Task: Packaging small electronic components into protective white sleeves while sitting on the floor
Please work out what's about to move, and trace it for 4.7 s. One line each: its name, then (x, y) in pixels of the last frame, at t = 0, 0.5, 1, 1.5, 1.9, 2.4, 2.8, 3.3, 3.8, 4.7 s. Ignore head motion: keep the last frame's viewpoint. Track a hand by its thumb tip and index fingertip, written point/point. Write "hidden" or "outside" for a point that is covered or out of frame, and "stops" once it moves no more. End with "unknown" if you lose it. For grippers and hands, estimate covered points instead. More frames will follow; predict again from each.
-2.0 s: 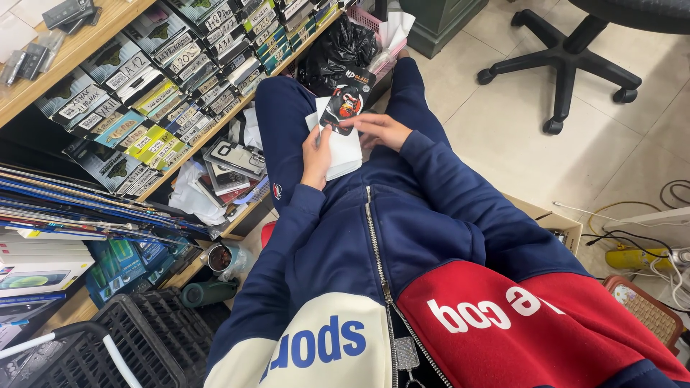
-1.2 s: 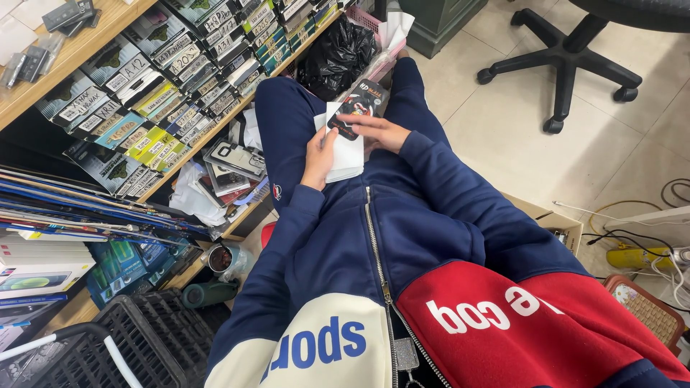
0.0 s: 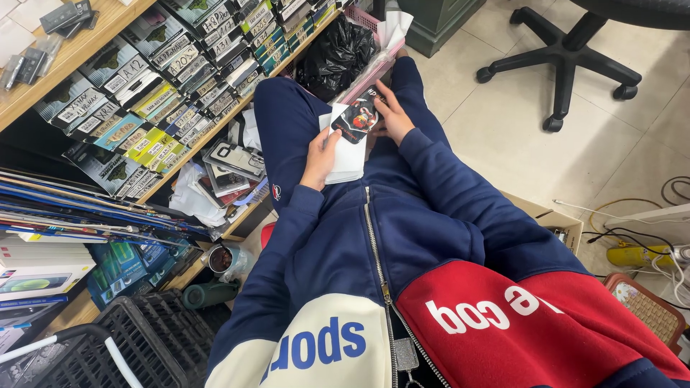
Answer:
right hand: (375, 100)/(377, 81) (349, 138)/(336, 125) (373, 104)/(375, 83) (357, 114)/(350, 103) (363, 112)/(356, 100) (368, 105)/(365, 89) (362, 113)/(352, 102) (366, 107)/(360, 92) (355, 125)/(345, 115) (366, 108)/(359, 96)

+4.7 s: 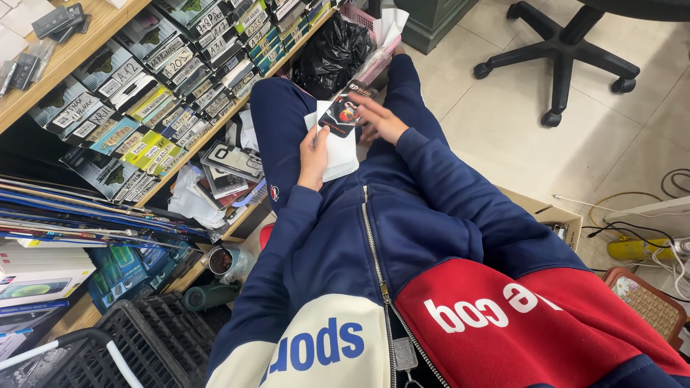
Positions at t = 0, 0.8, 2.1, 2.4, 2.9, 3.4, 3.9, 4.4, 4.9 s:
black screen protector with red graphic: (347, 109) (349, 109) (356, 116) (357, 112) (355, 115) (353, 118) (357, 112) (355, 120) (380, 89)
single white sleeve: (340, 149) (341, 149) (344, 155) (344, 153) (344, 155) (344, 155) (347, 154) (353, 162) (348, 151)
stack of white sleeves: (337, 169) (337, 170) (337, 175) (337, 174) (337, 176) (338, 175) (338, 174) (327, 126) (324, 125)
left hand: (329, 128)/(329, 121) (331, 128)/(331, 122) (335, 134)/(336, 127) (336, 133)/(337, 128) (337, 134)/(339, 129) (338, 133)/(341, 130) stops
right hand: (360, 107)/(353, 95) (365, 102)/(366, 81) (346, 131)/(335, 119) (349, 121)/(338, 112) (349, 122)/(341, 109) (366, 105)/(368, 87) (361, 109)/(364, 112) (358, 114)/(363, 118) (390, 85)/(387, 88)

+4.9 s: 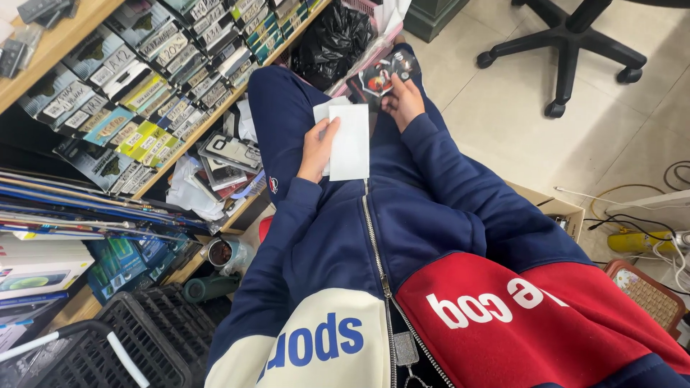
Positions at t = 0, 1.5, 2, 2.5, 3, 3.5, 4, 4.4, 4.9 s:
black screen protector with red graphic: (383, 78) (371, 78) (366, 86) (357, 94) (348, 101) hidden hidden hidden hidden
single white sleeve: (349, 141) (351, 140) (350, 143) (348, 144) (346, 142) (342, 149) (421, 78) (526, 176) (522, 233)
stack of white sleeves: (325, 114) (326, 109) (327, 110) (326, 110) (323, 110) (327, 109) (335, 134) (341, 136) (348, 136)
right hand: (394, 74)/(391, 77) (382, 79)/(374, 77) (374, 92)/(368, 92) (369, 99)/(366, 71) (362, 108)/(354, 92) (356, 119)/(352, 110) (467, 67)/(465, 65) (558, 188)/(556, 181) (543, 243)/(550, 239)

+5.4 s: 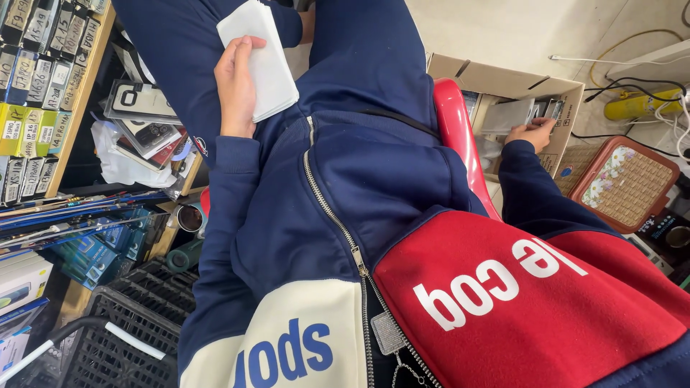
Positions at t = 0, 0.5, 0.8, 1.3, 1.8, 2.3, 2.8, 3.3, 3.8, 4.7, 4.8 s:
stack of white sleeves: (262, 63) (257, 83) (277, 105) (271, 85) (272, 67) (273, 55) (274, 57) (276, 64) (277, 64) (273, 57) (272, 56)
black screen protector with gold graphic: hidden hidden hidden hidden hidden hidden hidden (288, 5) outside outside outside
left hand: (245, 43)/(266, 49) (246, 66)/(262, 67) (266, 90)/(279, 87) (261, 82)/(266, 62) (249, 57)/(250, 38) (258, 44)/(260, 40) (262, 49)/(265, 46) (267, 49)/(270, 49) (273, 49)/(272, 53) (264, 44)/(270, 49) (263, 44)/(270, 50)
right hand: (529, 129)/(538, 121) (483, 30)/(485, 20) (319, 25)/(317, 18) (276, 57)/(280, 45) (277, 36)/(273, 12) (276, 14)/outside outside/(273, 3) (274, 10)/(275, 19) outside outside outside

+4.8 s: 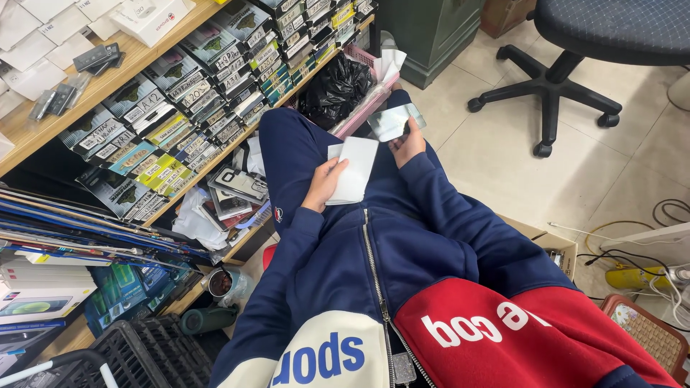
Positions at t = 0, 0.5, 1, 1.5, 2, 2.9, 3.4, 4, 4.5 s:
black screen protector with gold graphic: (396, 122) (367, 139) (363, 147) (362, 146) (359, 137) (360, 142) (352, 132) (363, 147) (357, 148)
left hand: (349, 162)/(350, 165) (351, 162)/(351, 162) (349, 162)/(349, 161) (348, 162)/(349, 160) (344, 160)/(344, 157) stops
right hand: (409, 114)/(406, 124) (372, 127)/(373, 135) (365, 136)/(362, 122) (363, 137)/(362, 122) (351, 155)/(340, 150) (362, 136)/(356, 127) (351, 156)/(342, 156) (372, 131)/(370, 120) (355, 148)/(345, 140)

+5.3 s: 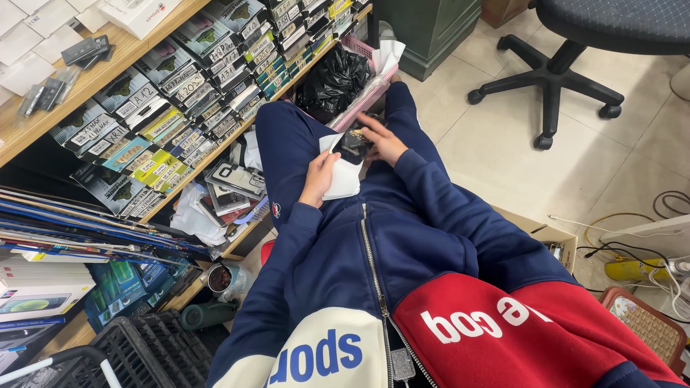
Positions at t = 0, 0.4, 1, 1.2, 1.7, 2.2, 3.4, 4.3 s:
black screen protector with gold graphic: (357, 140) (356, 131) (348, 130) (351, 126) (350, 130) (345, 124) (357, 139) (351, 138)
right hand: (361, 131)/(357, 116) (347, 155)/(336, 149) (354, 138)/(345, 135) (351, 151)/(341, 152) (366, 124)/(363, 111) (352, 151)/(342, 152) (369, 124)/(365, 111) (355, 139)/(349, 125)

